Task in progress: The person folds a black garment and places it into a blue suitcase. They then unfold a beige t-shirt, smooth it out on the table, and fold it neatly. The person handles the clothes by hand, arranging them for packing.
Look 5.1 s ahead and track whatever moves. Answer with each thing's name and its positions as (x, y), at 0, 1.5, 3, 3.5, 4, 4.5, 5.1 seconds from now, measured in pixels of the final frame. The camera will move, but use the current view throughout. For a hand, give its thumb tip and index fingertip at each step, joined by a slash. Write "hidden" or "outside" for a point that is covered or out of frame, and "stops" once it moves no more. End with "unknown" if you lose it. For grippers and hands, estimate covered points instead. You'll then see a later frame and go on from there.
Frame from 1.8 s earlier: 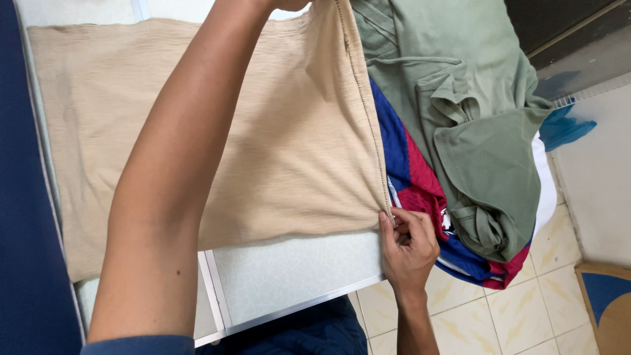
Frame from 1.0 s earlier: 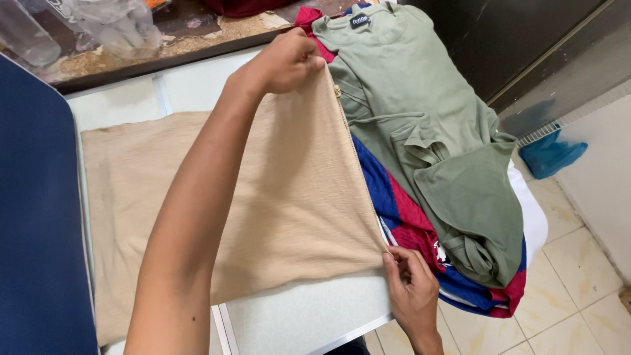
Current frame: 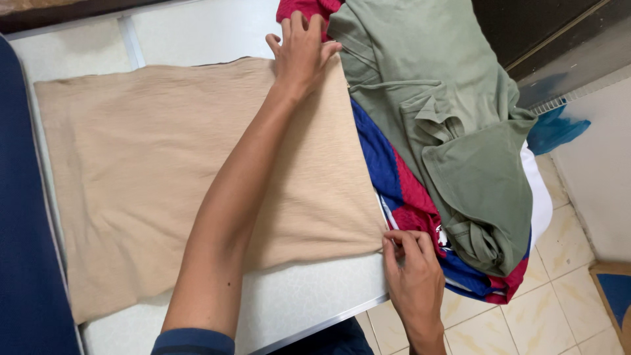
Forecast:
beige t-shirt: (202, 173) (223, 202) (230, 191) stops
left hand: (338, 46)/(321, 29) (153, 227)/(105, 198) (152, 171)/(111, 143) (145, 170)/(114, 143) (245, 254)/(219, 206) (227, 293)/(202, 245) (219, 298)/(197, 244)
right hand: (385, 242)/(389, 233) (248, 265)/(251, 214) (191, 283)/(182, 226) (322, 253)/(336, 207) (343, 249)/(361, 208) (346, 256)/(363, 217) (346, 258)/(362, 221)

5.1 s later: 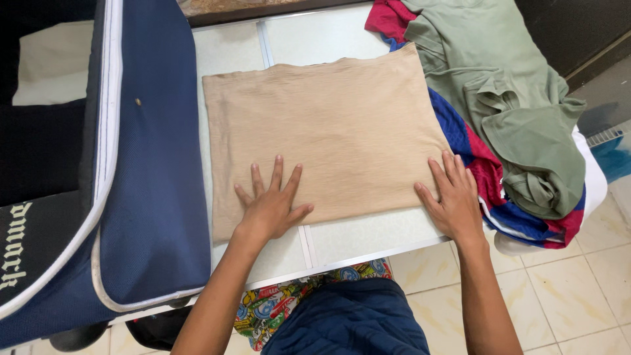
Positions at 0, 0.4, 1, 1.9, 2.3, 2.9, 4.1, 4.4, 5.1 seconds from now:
left hand: (313, 206)/(299, 166) (315, 203)/(300, 162) (326, 98)/(306, 72) (309, 99)/(292, 75) (309, 99)/(291, 75) (310, 100)/(291, 76) (309, 99)/(290, 75) (308, 98)/(290, 74) (303, 95)/(286, 74)
right hand: (417, 187)/(432, 158) (419, 183)/(434, 155) (400, 163)/(417, 128) (393, 68)/(410, 47) (361, 123)/(376, 86) (424, 128)/(439, 107) (452, 100)/(455, 91) (454, 168)/(463, 159) (380, 207)/(382, 183)

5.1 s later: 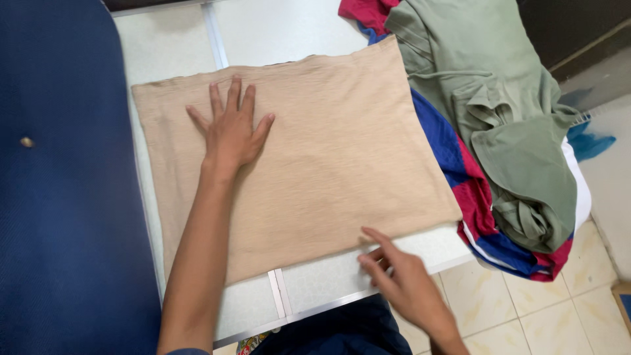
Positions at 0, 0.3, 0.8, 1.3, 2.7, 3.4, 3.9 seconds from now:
beige t-shirt: (291, 163) (295, 162) (299, 166) (305, 188) (271, 159) (280, 153) (295, 180)
left hand: (272, 113)/(250, 84) (279, 83)/(266, 69) (273, 78)/(266, 66) (220, 75)/(211, 46) (206, 248)/(186, 229) (290, 187)/(260, 148) (297, 189)/(266, 145)
right hand: (366, 258)/(368, 224) (310, 273)/(320, 232) (322, 277)/(328, 238) (447, 198)/(451, 195) (396, 180)/(404, 156) (295, 175)/(288, 133) (307, 217)/(307, 167)

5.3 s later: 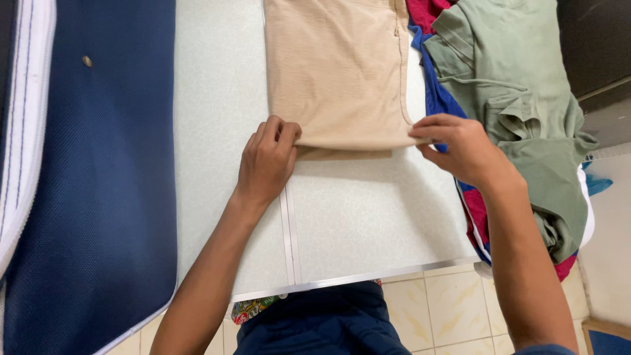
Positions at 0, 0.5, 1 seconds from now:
beige t-shirt: (337, 71) (334, 69) (324, 80)
left hand: (289, 142)/(295, 136) (281, 142)/(280, 135) (270, 158)/(268, 149)
right hand: (422, 145)/(412, 132) (418, 63)/(420, 60) (386, 148)/(388, 134)

